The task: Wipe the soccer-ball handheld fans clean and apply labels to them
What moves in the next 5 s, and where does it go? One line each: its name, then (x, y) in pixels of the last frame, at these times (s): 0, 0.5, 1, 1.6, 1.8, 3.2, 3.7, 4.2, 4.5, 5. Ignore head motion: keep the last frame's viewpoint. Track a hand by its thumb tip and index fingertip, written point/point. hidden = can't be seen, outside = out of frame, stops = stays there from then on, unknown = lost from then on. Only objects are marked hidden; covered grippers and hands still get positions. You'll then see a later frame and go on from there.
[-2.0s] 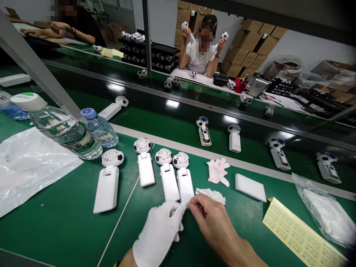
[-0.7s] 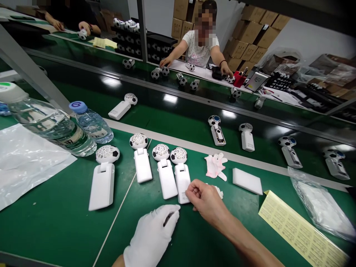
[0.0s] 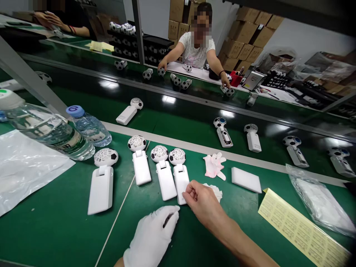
small clear printed label: hidden hidden hidden hidden hidden (300, 216) (168, 199) (167, 192) stops
right hand: (188, 193)/(190, 199) (175, 185)/(189, 177) (317, 208)/(307, 200) (328, 226)/(321, 215) (331, 229)/(322, 217) (310, 225)/(305, 217) (172, 196)/(174, 203) (172, 188)/(173, 194) stops

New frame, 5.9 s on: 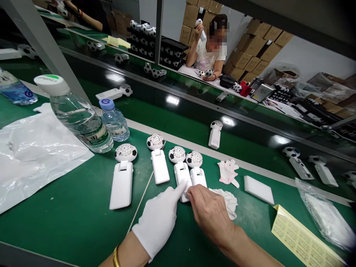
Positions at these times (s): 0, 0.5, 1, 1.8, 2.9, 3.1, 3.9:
right hand: (194, 197)/(190, 200) (190, 188)/(192, 196) (191, 189)/(191, 195) (191, 190)/(191, 196) (284, 204)/(274, 198) outside outside/(350, 248)

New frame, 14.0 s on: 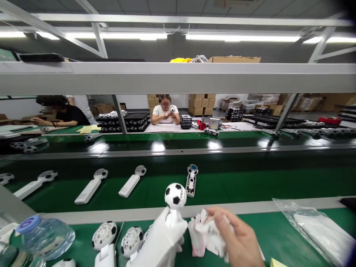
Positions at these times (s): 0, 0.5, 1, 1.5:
white soccer-ball handheld fan: hidden (181, 234) (174, 246) (177, 189)
crumpled white wiping cloth: (217, 234) (178, 207) (176, 212) (208, 216)
right hand: (215, 208)/(206, 205) (176, 191)/(169, 196) (178, 199)/(170, 189) (204, 198)/(204, 198)

